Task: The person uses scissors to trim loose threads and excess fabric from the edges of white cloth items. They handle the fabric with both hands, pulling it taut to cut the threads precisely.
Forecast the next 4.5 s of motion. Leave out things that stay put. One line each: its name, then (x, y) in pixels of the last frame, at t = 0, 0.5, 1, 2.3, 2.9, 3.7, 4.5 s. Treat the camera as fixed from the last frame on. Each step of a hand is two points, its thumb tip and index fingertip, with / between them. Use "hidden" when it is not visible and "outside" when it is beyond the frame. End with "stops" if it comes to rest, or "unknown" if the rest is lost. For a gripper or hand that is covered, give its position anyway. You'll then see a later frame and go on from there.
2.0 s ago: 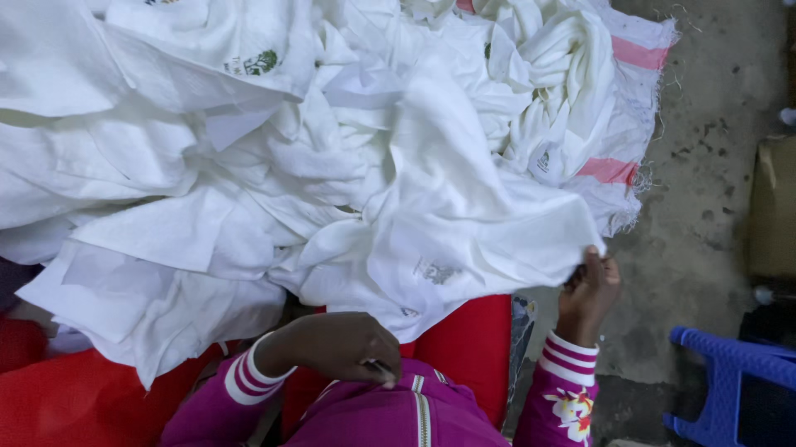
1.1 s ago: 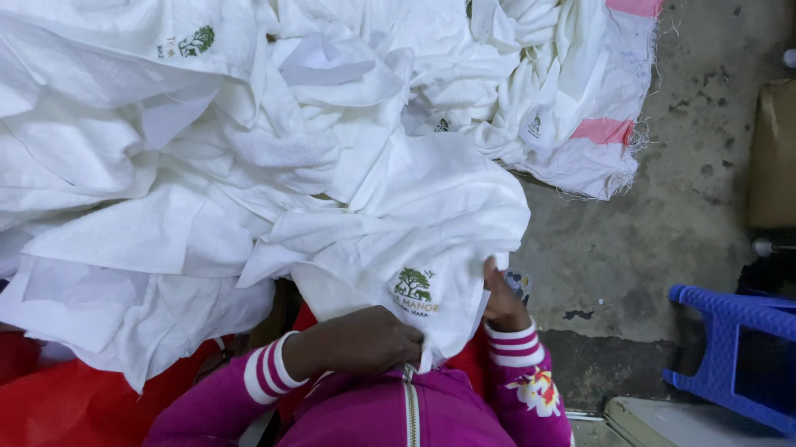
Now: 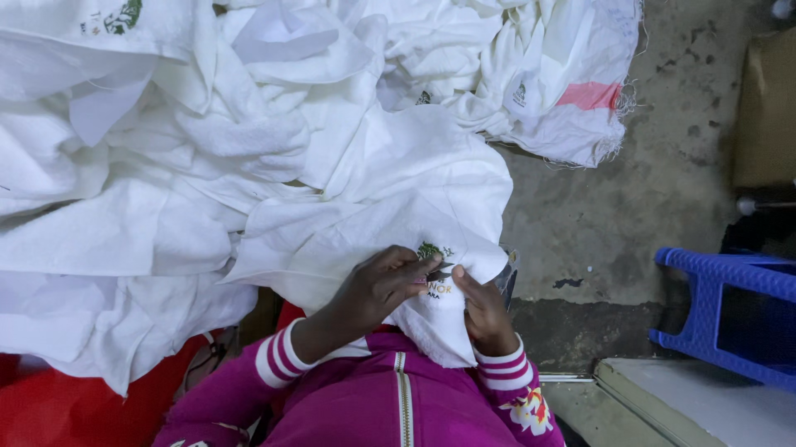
small thread snips: (434, 272) (430, 286) (430, 288) (423, 289) (410, 279) hidden hidden
left hand: (428, 298)/(442, 265) (423, 299)/(435, 280) (417, 300)/(432, 287) (411, 302)/(426, 288) (403, 289)/(417, 273) (422, 341)/(415, 323) (387, 245)/(392, 253)
right hand: (450, 267)/(441, 234) (451, 278)/(442, 246) (451, 281)/(443, 250) (445, 290)/(441, 262) (444, 290)/(441, 262) (460, 274)/(437, 258) (473, 241)/(463, 247)

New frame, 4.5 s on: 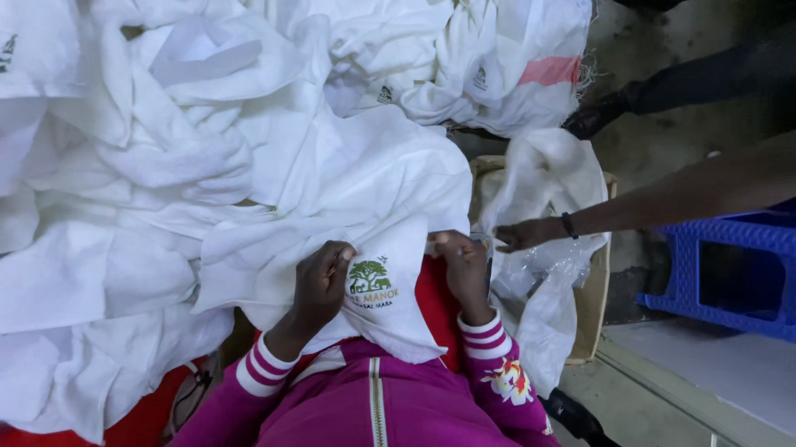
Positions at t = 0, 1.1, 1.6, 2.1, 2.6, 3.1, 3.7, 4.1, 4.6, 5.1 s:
white towel with embroidered tree logo: (361, 223) (367, 197) (373, 187) (400, 203) (368, 230) (358, 229) (367, 232) (365, 233) stops
small thread snips: hidden hidden hidden hidden (369, 297) (372, 294) (376, 291) stops
cardboard box: (547, 258) (570, 205) (584, 124) (515, 193) stops
white plastic bag: (545, 248) (552, 188) (543, 147) (573, 170) (495, 197) stops
left hand: (347, 256)/(355, 263) (356, 239)/(361, 247) (360, 236)/(365, 243) (376, 263)/(380, 241) (374, 297)/(388, 273) (379, 318)/(378, 275) (369, 305)/(380, 282) (373, 300)/(378, 274) stops
right hand: (438, 238)/(430, 246) (450, 176)/(458, 182) (512, 171)/(491, 187) (551, 202)/(533, 215) (412, 295)/(403, 273) (417, 282)/(409, 259) (433, 296)/(430, 275) (429, 305)/(429, 280) (417, 302)/(422, 271) (407, 304)/(415, 271)

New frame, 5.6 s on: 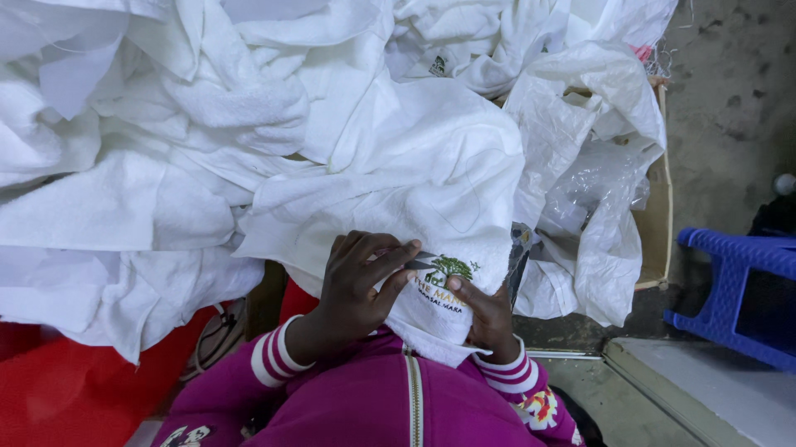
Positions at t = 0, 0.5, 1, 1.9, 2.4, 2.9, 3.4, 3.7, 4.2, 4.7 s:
small thread snips: (419, 261) (415, 265) (415, 271) (420, 257) (413, 253) (425, 294) (428, 292) stops
left hand: (412, 277)/(422, 250) (406, 277)/(420, 255) (409, 280)/(423, 265) (410, 267)/(420, 248) (406, 264)/(415, 245) (424, 301)/(426, 280) (431, 309)/(425, 282) (433, 314)/(430, 287) (436, 317)/(432, 289) (431, 312)/(428, 287)
right hand: (446, 281)/(460, 244) (445, 279)/(458, 243) (444, 288)/(456, 254) (472, 276)/(490, 247) (442, 294)/(478, 255) (462, 292)/(468, 265) (466, 282)/(466, 279) (457, 293)/(482, 274) (464, 285)/(479, 271) (455, 288)/(473, 270)

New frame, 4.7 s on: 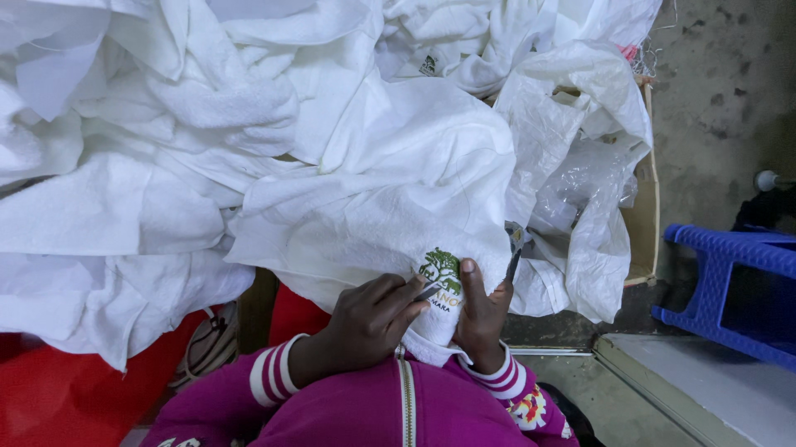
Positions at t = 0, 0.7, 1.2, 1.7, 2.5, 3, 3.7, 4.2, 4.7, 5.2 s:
small thread snips: (427, 292) (423, 294) (412, 286) (409, 288) (410, 285) (410, 283) (412, 285) (406, 287) (411, 283) (411, 281)
left hand: (427, 310)/(424, 286) (428, 313)/(425, 295) (405, 292)/(420, 277) (408, 296)/(418, 283) (403, 293)/(418, 279) (405, 292)/(419, 277) (411, 296)/(422, 275) (406, 297)/(409, 295) (409, 293)/(413, 279) (411, 292)/(416, 280)
right hand: (450, 286)/(468, 267) (459, 282)/(462, 279) (450, 278)/(474, 262) (451, 278)/(477, 258) (455, 274)/(480, 253) (455, 273)/(478, 251) (451, 269)/(469, 247) (449, 266)/(462, 245) (450, 266)/(458, 246) (458, 269)/(463, 253)

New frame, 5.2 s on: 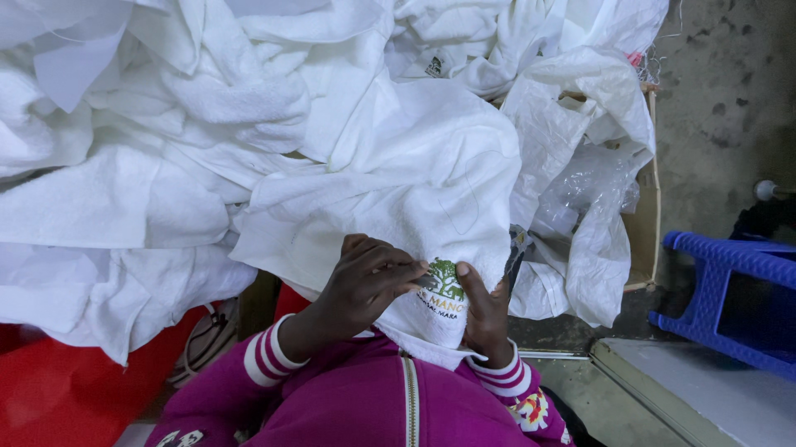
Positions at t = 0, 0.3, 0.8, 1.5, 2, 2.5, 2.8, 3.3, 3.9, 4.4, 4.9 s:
small thread snips: (422, 279) (424, 296) (423, 292) (421, 291) (428, 313) (425, 301) (426, 301) (425, 297) (427, 294) (425, 297) (420, 294)
left hand: (421, 291)/(427, 279) (429, 305)/(437, 287) (426, 301)/(438, 288) (420, 302)/(430, 282) (427, 330)/(430, 301) (425, 317)/(429, 289) (424, 317)/(429, 291) (423, 313)/(428, 287) (426, 312)/(429, 289) (426, 311)/(428, 288) (420, 308)/(420, 281)
right hand: (468, 269)/(472, 253) (468, 272)/(469, 256) (469, 268)/(468, 254) (462, 276)/(475, 255) (451, 303)/(455, 269) (457, 290)/(458, 271) (455, 299)/(458, 287) (455, 287)/(458, 270) (451, 294)/(451, 278) (454, 290)/(451, 277) (463, 299)/(461, 284)

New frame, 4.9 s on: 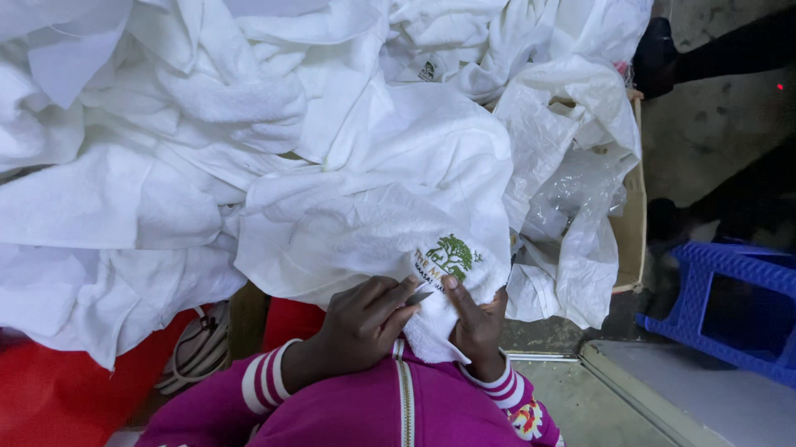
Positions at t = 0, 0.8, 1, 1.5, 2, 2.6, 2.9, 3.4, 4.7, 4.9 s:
small thread snips: (417, 296) (415, 295) (416, 296) (413, 291) (419, 293) (412, 286) (410, 289) (433, 314) (413, 255) (410, 244)
left hand: (416, 310)/(416, 283) (418, 312)/(416, 285) (417, 312)/(417, 287) (415, 309)/(409, 283) (416, 311)/(417, 291) (410, 304)/(407, 285) (410, 304)/(406, 284) (430, 330)/(432, 305) (416, 275)/(445, 245) (431, 263)/(431, 217)
right hand: (457, 302)/(456, 287) (435, 318)/(458, 292) (436, 316)/(460, 292) (439, 309)/(453, 297) (444, 313)/(450, 296) (447, 312)/(451, 297) (442, 312)/(451, 297) (484, 300)/(474, 290) (418, 305)/(432, 269) (447, 302)/(461, 260)

